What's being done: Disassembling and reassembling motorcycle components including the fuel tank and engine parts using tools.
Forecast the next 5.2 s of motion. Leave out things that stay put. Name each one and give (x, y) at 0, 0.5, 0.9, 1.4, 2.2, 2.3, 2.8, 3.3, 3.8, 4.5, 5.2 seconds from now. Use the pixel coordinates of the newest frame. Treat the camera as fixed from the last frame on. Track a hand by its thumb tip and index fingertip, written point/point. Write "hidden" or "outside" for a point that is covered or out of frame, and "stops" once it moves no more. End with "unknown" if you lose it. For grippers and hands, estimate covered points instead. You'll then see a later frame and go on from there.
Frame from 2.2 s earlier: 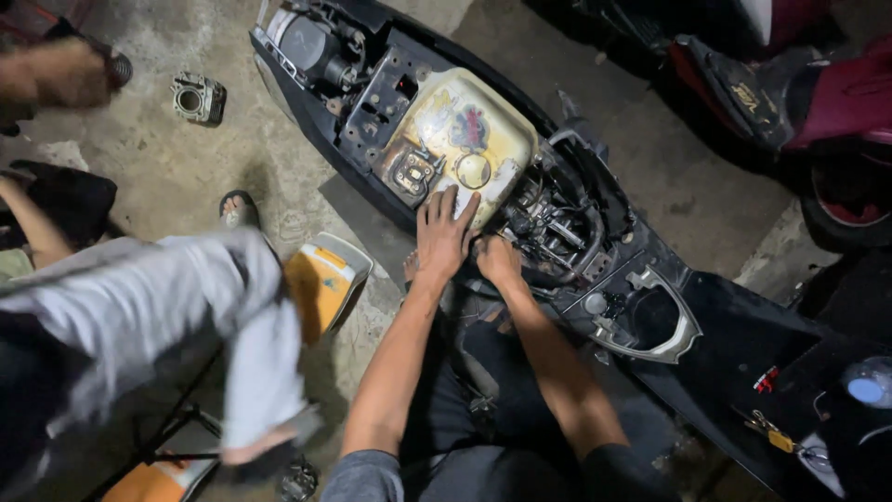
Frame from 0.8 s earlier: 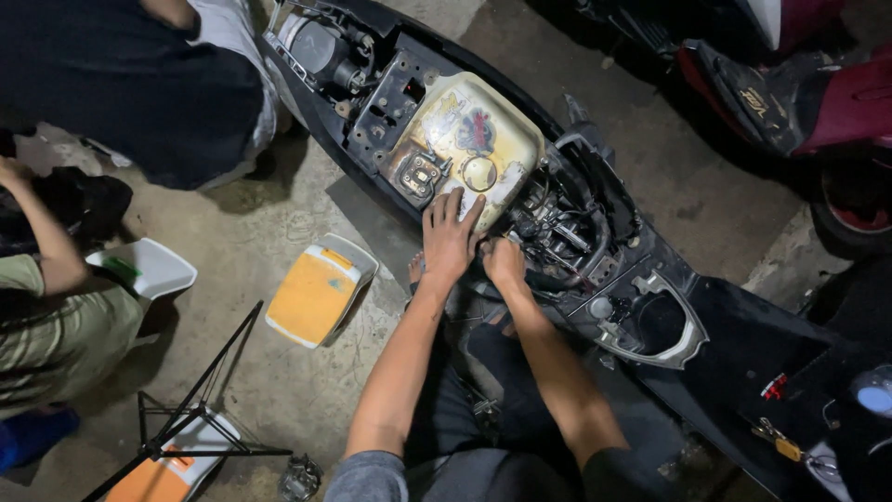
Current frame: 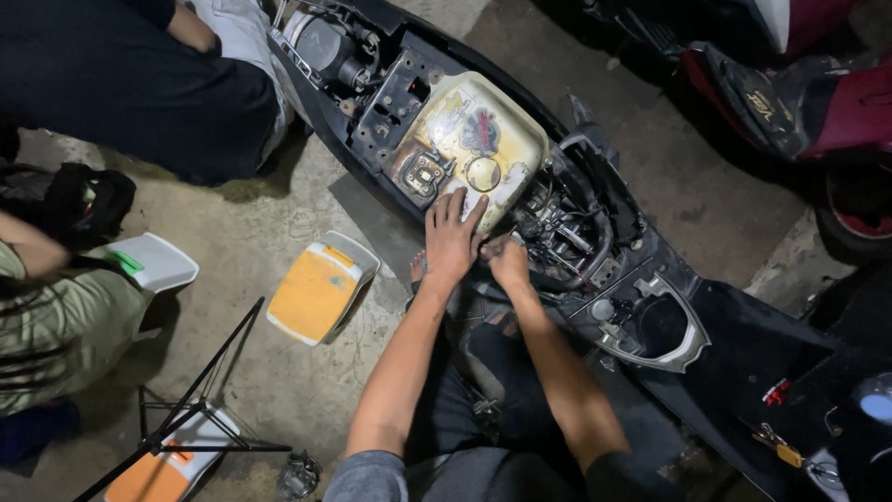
left hand: (481, 233)/(484, 197) (483, 235)/(485, 199) (483, 237)/(486, 201) (482, 239)/(484, 201) (480, 235)/(482, 201) (480, 236)/(482, 201) (482, 234)/(484, 200) (486, 235)/(487, 201) (485, 238)/(488, 202) (489, 240)/(487, 203) (547, 290)/(546, 276)
right hand: (484, 247)/(488, 244) (487, 243)/(490, 250) (488, 244)/(491, 252) (486, 243)/(488, 252) (485, 247)/(489, 250) (484, 243)/(488, 249) (484, 243)/(485, 245) (484, 246)/(488, 254) (488, 246)/(493, 251) (502, 226)/(507, 235) (571, 267)/(568, 266)

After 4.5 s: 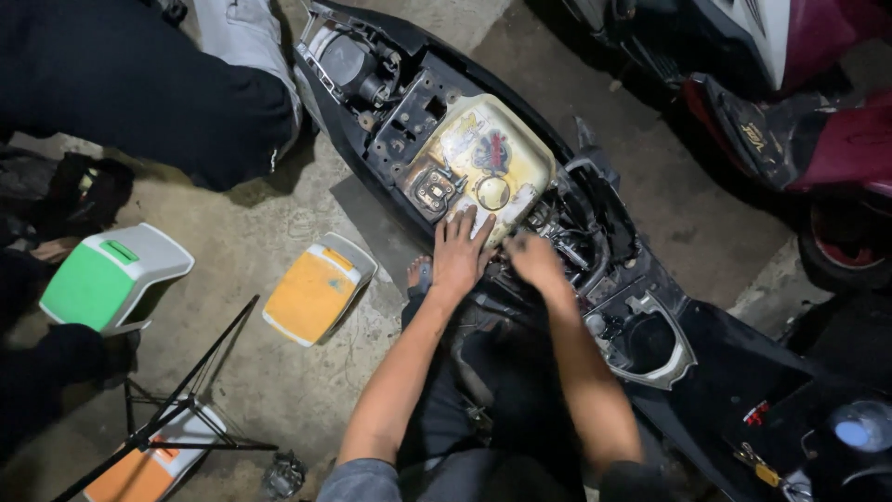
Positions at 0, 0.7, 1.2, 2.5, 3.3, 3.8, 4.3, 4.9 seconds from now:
silver U-shaped motorcycle grab rail: (680, 361) (680, 361) (680, 361) (730, 366) (451, 120) outside (355, 49) (339, 38)
left hand: (493, 253)/(493, 217) (547, 303)/(546, 290) (569, 352)/(563, 343) (638, 369)/(633, 357) (484, 236)/(485, 178) (358, 76)/(390, 44) (342, 104)/(362, 86) (343, 65)/(360, 50)
right hand: (506, 239)/(510, 248) (569, 280)/(566, 279) (598, 377)/(602, 376) (667, 378)/(651, 381) (448, 268)/(479, 230) (453, 115)/(453, 104) (368, 106)/(379, 78) (369, 196)/(387, 158)

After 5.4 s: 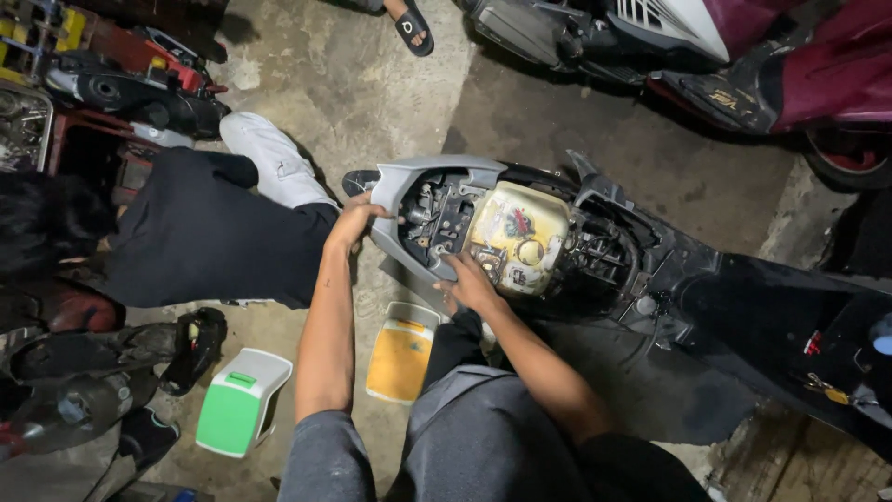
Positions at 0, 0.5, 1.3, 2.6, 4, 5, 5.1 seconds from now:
silver U-shaped motorcycle grab rail: (387, 195) (382, 187) (377, 191) (373, 192) (368, 208) stops
left hand: (407, 215)/(403, 190) (390, 194)/(375, 179) (387, 203)/(359, 180) (385, 212)/(357, 188) (436, 273)/(402, 265) stops
right hand: (436, 285)/(441, 257) (480, 207)/(495, 200) (472, 184)/(483, 162) (472, 194)/(497, 166) (474, 196)/(495, 174) (484, 251)/(490, 247) (483, 249)/(490, 246)

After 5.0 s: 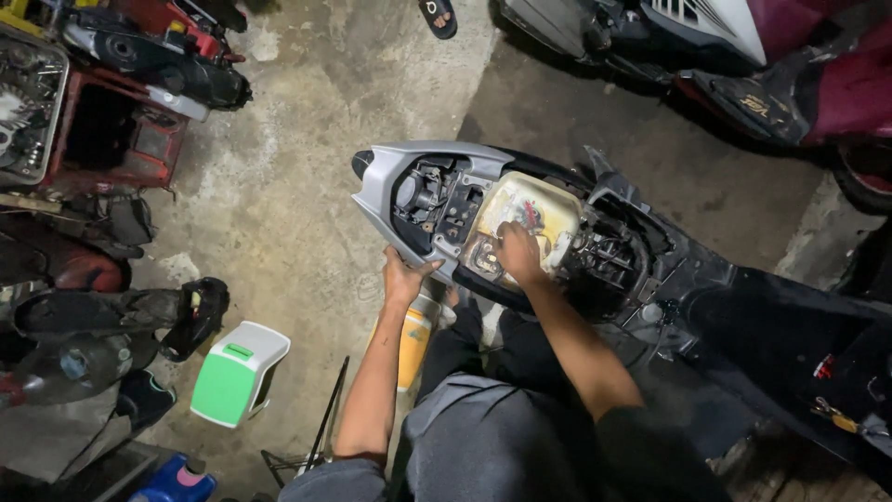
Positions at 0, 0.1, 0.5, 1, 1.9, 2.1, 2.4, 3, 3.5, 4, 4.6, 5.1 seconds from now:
right hand: (492, 240)/(498, 237) (491, 239)/(498, 236) (473, 237)/(478, 231) (439, 241)/(442, 238) (449, 233)/(452, 233) (451, 233)/(453, 233) (440, 235)/(444, 232) (439, 243)/(448, 240) (442, 241)/(450, 247) (443, 242)/(451, 245) (440, 239)/(451, 249) (442, 247)/(451, 244)

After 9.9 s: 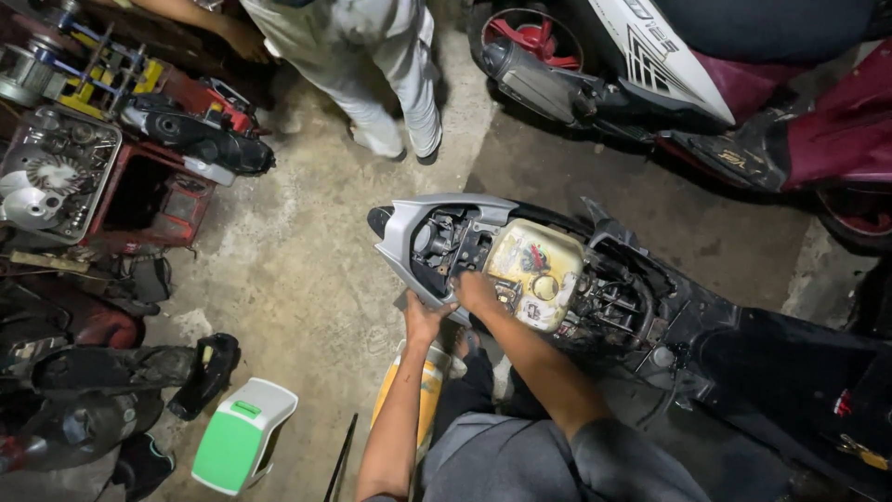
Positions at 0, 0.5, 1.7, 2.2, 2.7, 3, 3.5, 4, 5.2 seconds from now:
right hand: (454, 286)/(460, 290) (451, 288)/(459, 287) (514, 286)/(517, 282) (507, 289)/(519, 276) (507, 287)/(521, 275) (506, 290)/(520, 276) (514, 285)/(519, 279) (506, 266)/(507, 270) (469, 302)/(471, 298)

